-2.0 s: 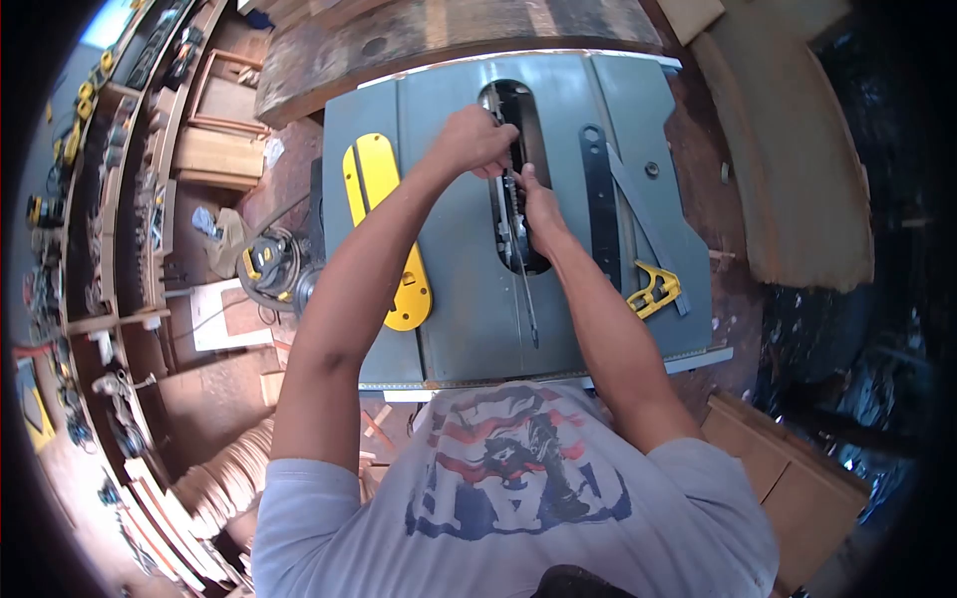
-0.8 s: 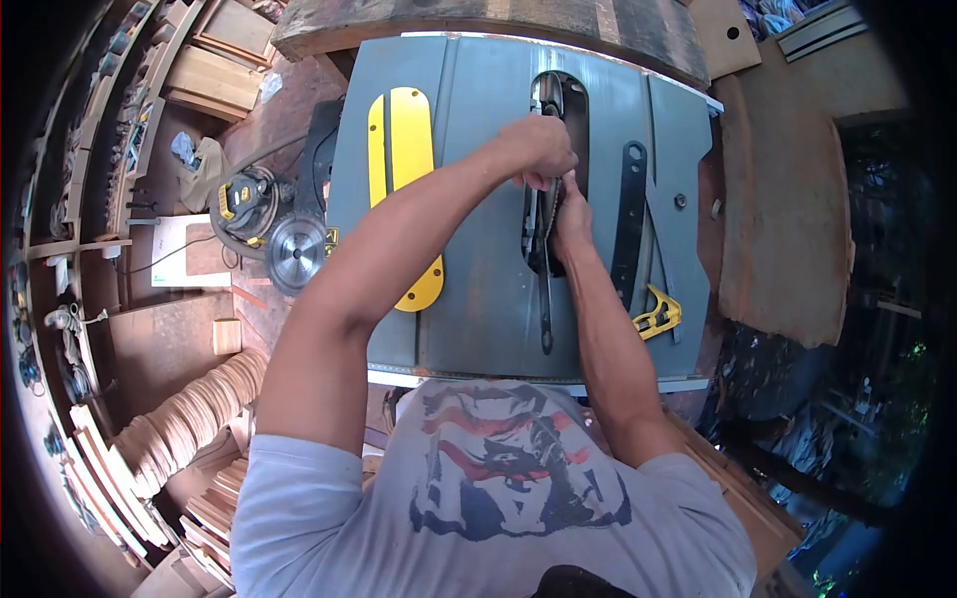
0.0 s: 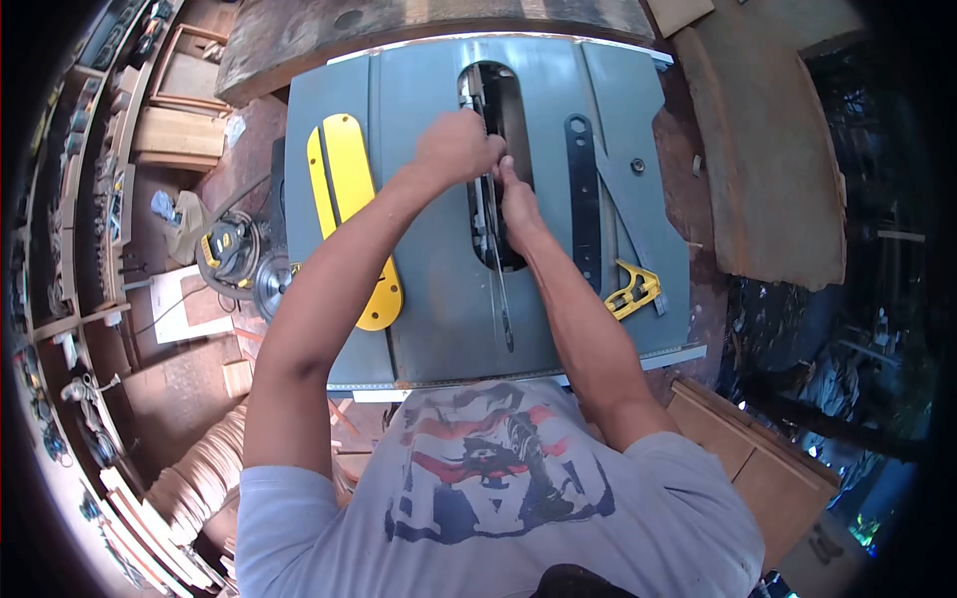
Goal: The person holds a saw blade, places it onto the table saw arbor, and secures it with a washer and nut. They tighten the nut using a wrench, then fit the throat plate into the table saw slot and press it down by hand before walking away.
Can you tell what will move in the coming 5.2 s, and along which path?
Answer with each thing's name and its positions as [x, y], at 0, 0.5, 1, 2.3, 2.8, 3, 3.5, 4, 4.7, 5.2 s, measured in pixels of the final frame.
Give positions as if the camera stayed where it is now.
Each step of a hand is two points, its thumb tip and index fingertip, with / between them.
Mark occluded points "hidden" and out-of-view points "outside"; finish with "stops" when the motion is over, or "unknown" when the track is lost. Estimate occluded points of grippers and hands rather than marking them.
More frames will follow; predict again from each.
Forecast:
small metal arbor nut: [637, 166] [637, 166] [637, 166] [637, 166] [637, 166] [637, 166] [637, 166] [637, 166] [636, 158] [530, 156]
left hand: [495, 138]/[469, 150] [515, 217]/[474, 180] [506, 352]/[506, 305] [497, 127]/[469, 138] [494, 145]/[470, 149] [496, 145]/[469, 149] [494, 132]/[472, 142] [483, 123]/[451, 129] [441, 274]/[426, 249] [339, 354]/[336, 343]
right hand: [508, 157]/[483, 167] [505, 153]/[480, 166] [501, 155]/[479, 172] [495, 170]/[483, 168] [499, 166]/[481, 181] [506, 155]/[484, 172] [511, 155]/[486, 166] [543, 188]/[544, 172] [626, 169]/[624, 151] [537, 170]/[531, 149]

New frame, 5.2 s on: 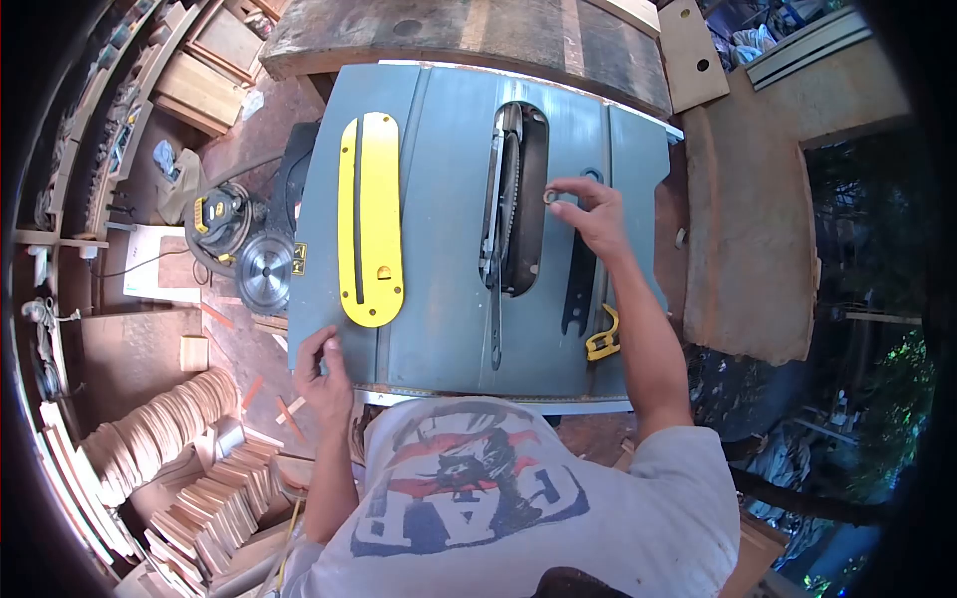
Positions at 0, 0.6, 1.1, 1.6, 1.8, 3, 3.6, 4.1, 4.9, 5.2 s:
small metal arbor nut: [550, 196] [576, 236] [590, 322] [594, 353] [598, 346] [562, 324] [529, 326] [547, 209] [529, 178] hidden
left hand: [332, 341]/[330, 330] [354, 339]/[343, 319] [562, 341]/[597, 335] [568, 370]/[601, 373] [565, 387]/[598, 385] [558, 339]/[571, 311] [521, 334]/[539, 328] [409, 321]/[410, 304] [290, 355]/[292, 346] [292, 354]/[293, 344]
right hand: [556, 209]/[555, 189] [588, 251]/[578, 221] [602, 347]/[598, 312] [604, 379]/[611, 351] [603, 377]/[617, 348] [559, 343]/[578, 319] [540, 335]/[545, 310] [550, 222]/[548, 203] [530, 207]/[523, 180] [535, 206]/[527, 189]

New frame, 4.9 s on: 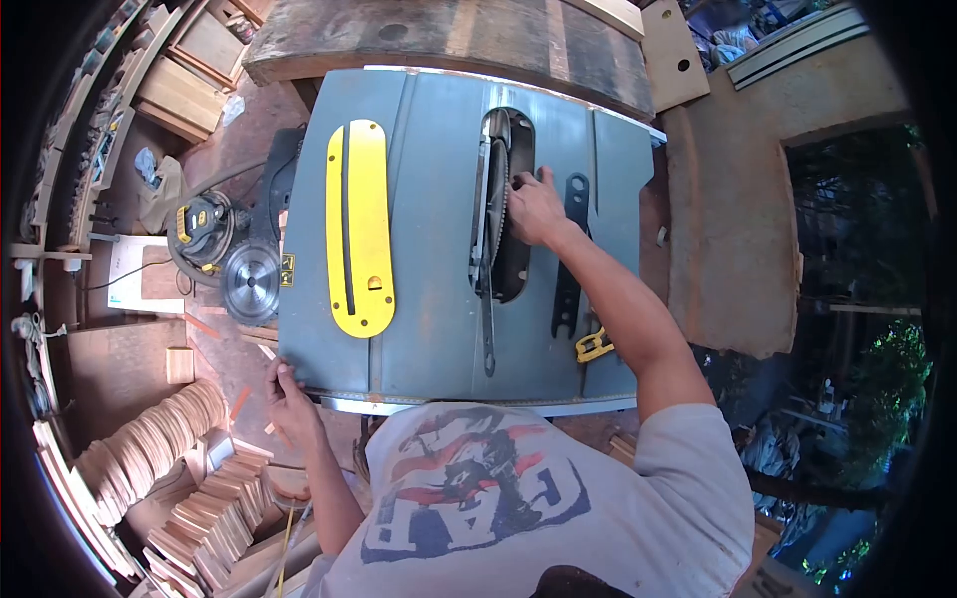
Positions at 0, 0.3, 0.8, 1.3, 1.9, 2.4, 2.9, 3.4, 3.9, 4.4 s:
flat black blade wrench: [571, 260] [571, 260] [571, 260] [571, 260] [571, 260] [571, 260] [571, 260] [588, 253] [602, 269] [708, 281]
flat black blade wrench: [487, 302] [487, 302] [487, 302] [487, 302] [487, 302] [493, 300] [516, 176] [500, 125] [494, 130] [480, 126]
left hand: [282, 368]/[283, 359] [284, 367]/[284, 357] [290, 362]/[288, 355] [290, 361]/[288, 353] [301, 360]/[290, 350] [502, 379]/[513, 347] [551, 151]/[549, 121] [535, 48]/[523, 56] [514, 69]/[506, 69] [513, 69]/[507, 69]
right hand: [517, 214]/[510, 186] [522, 212]/[514, 195] [519, 214]/[518, 207] [523, 197]/[521, 188] [509, 193]/[510, 178] [512, 224]/[514, 208] [567, 267]/[580, 234] [562, 312]/[589, 281] [615, 331]/[622, 317] [650, 297]/[654, 283]

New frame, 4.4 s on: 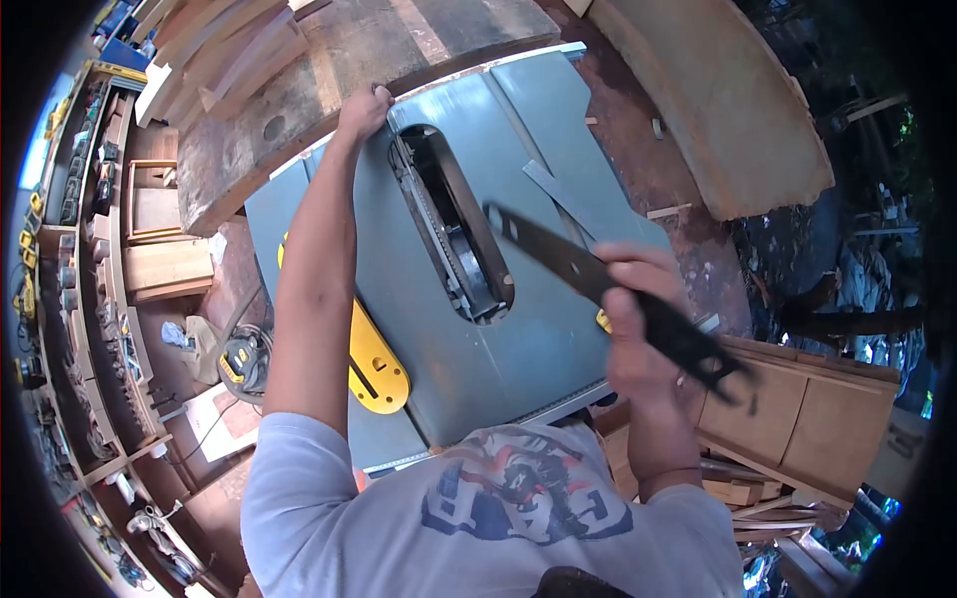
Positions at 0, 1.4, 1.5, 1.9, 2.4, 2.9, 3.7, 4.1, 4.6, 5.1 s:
flat black blade wrench: [616, 292] [450, 189] [439, 212] [416, 188] [377, 136] [369, 110] [371, 97] [421, 104] [393, 91] [436, 168]
flat black blade wrench: [401, 154] [401, 153] [402, 152] [396, 135] hidden hidden hidden [420, 151] [422, 160] [415, 162]
right hand: [599, 289]/[598, 269] [440, 211]/[440, 199] [430, 212]/[431, 201] [390, 179]/[399, 165] [346, 120]/[349, 117] [345, 108]/[349, 109] [346, 90]/[347, 82] [373, 92]/[380, 119] [350, 89]/[378, 105] [350, 84]/[370, 94]

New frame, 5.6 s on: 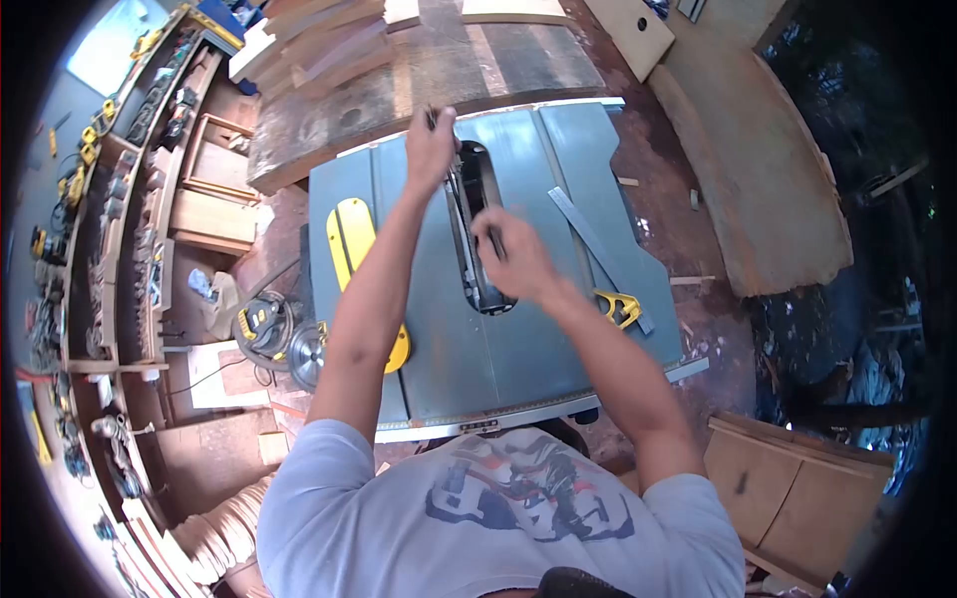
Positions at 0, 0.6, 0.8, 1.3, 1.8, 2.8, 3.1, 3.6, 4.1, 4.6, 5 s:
flat black blade wrench: [495, 239] [384, 413] [337, 448] [267, 486] [261, 281] hidden hidden hidden hidden hidden hidden
flat black blade wrench: [449, 164] [372, 405] [331, 447] [262, 486] [258, 280] hidden hidden hidden hidden hidden hidden
left hand: [448, 108]/[446, 115] [266, 335]/[321, 310] [229, 412]/[247, 406] [187, 478]/[191, 467] [213, 250]/[220, 244] [383, 207]/[394, 211] [386, 205]/[398, 209] [383, 204]/[392, 207] [390, 206]/[397, 214] stops
right hand: [486, 236]/[482, 229] [435, 463]/[418, 476] [422, 412]/[398, 404] [487, 304]/[500, 305] [388, 400]/[394, 387] [385, 396]/[408, 383] stops

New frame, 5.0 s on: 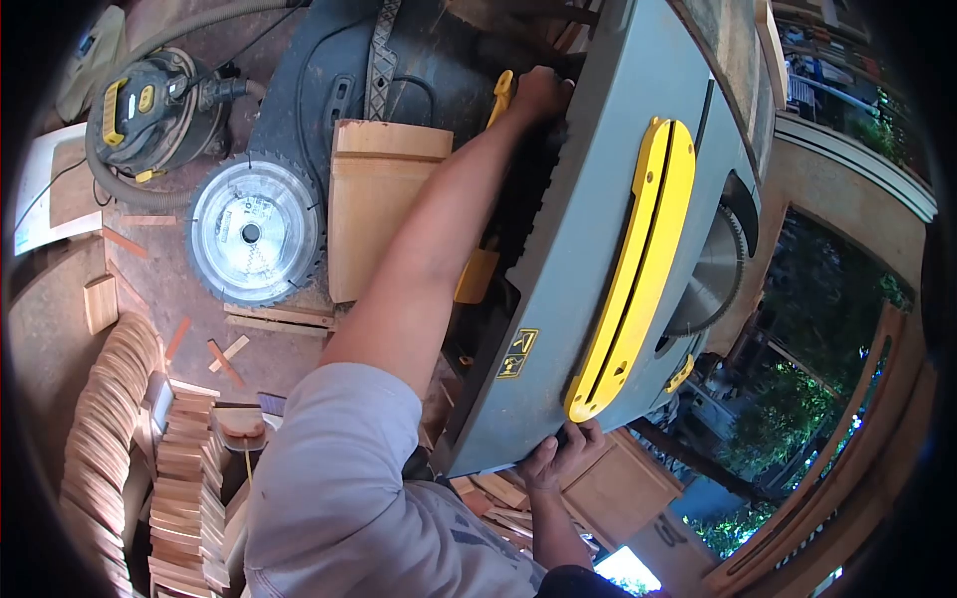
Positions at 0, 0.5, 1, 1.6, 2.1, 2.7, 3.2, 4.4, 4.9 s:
yellow throat plate: [639, 271] [639, 271] [639, 271] [639, 271] [637, 281] [759, 345] [741, 324] [732, 331] [730, 333]
left hand: [573, 84]/[556, 90] [541, 116]/[543, 105] [526, 117]/[530, 100] [522, 137]/[522, 102] [375, 368]/[369, 340] [597, 443]/[610, 435] [602, 438]/[609, 429] [598, 437]/[610, 427] [642, 429]/[664, 409]
right hand: [550, 439]/[566, 421] [551, 438]/[567, 420] [552, 439]/[567, 425] [546, 450]/[588, 427] [571, 412]/[644, 373] [722, 411]/[752, 391] [706, 387]/[732, 364] [665, 394]/[696, 379] [673, 377]/[676, 364]

